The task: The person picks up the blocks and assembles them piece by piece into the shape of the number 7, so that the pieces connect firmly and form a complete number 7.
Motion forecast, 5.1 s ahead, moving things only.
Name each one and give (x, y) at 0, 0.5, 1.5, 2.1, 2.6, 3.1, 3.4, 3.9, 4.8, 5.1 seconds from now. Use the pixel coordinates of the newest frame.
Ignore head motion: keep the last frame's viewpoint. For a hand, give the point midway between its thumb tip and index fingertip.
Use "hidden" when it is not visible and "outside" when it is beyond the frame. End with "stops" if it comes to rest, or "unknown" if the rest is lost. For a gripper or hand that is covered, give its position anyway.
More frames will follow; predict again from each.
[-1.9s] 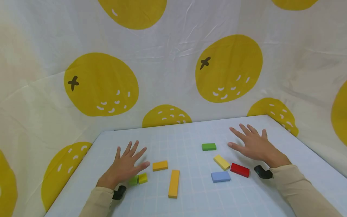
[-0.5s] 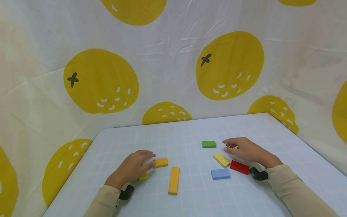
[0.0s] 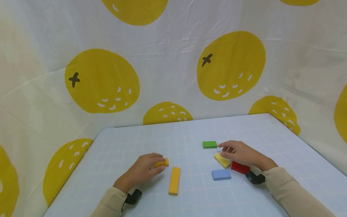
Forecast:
left hand: (164, 166) (170, 169) (177, 179) stops

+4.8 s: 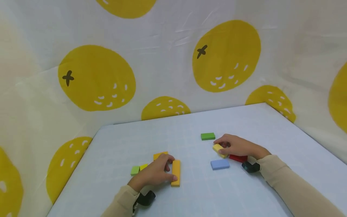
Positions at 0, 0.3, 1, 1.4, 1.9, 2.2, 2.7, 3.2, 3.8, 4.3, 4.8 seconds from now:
long orange block: (176, 173) (176, 173) (177, 174) (177, 173) (179, 173) (180, 172) (181, 169) (186, 167) (188, 170) (190, 170) (191, 172)
left hand: (176, 171) (176, 171) (177, 171) (178, 171) (180, 168) (180, 167) (180, 163) (186, 162) (187, 166) (189, 166) (192, 168)

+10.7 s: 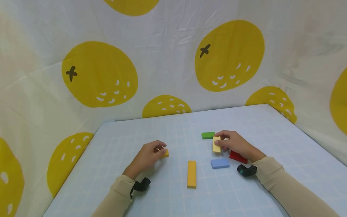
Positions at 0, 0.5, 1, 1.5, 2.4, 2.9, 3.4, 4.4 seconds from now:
pale yellow block: (216, 144) (216, 144) (215, 144) (214, 144) (206, 146) (202, 148) (195, 150) (193, 152)
right hand: (215, 141) (215, 140) (214, 140) (213, 140) (205, 142) (200, 145) (194, 146) (192, 148)

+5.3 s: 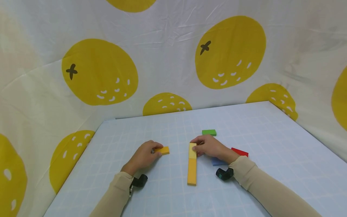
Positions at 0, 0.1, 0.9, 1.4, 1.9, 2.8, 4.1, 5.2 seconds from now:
short orange block: (162, 151) (162, 151) (162, 151) (162, 150) (162, 151) (163, 152) (170, 146) (181, 139)
left hand: (161, 152) (161, 152) (161, 152) (161, 152) (161, 152) (161, 153) (169, 148) (181, 141)
right hand: (191, 147) (191, 147) (193, 148) (193, 148) (193, 149) (206, 140) (226, 139) (232, 148)

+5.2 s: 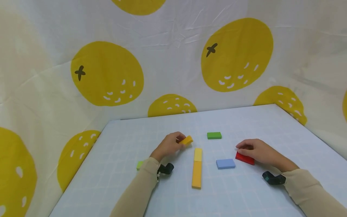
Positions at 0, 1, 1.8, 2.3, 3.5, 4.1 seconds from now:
short orange block: (185, 141) (190, 138) (193, 140) (194, 139) (198, 139) (198, 140)
left hand: (185, 143) (192, 136) (194, 138) (196, 137) stops

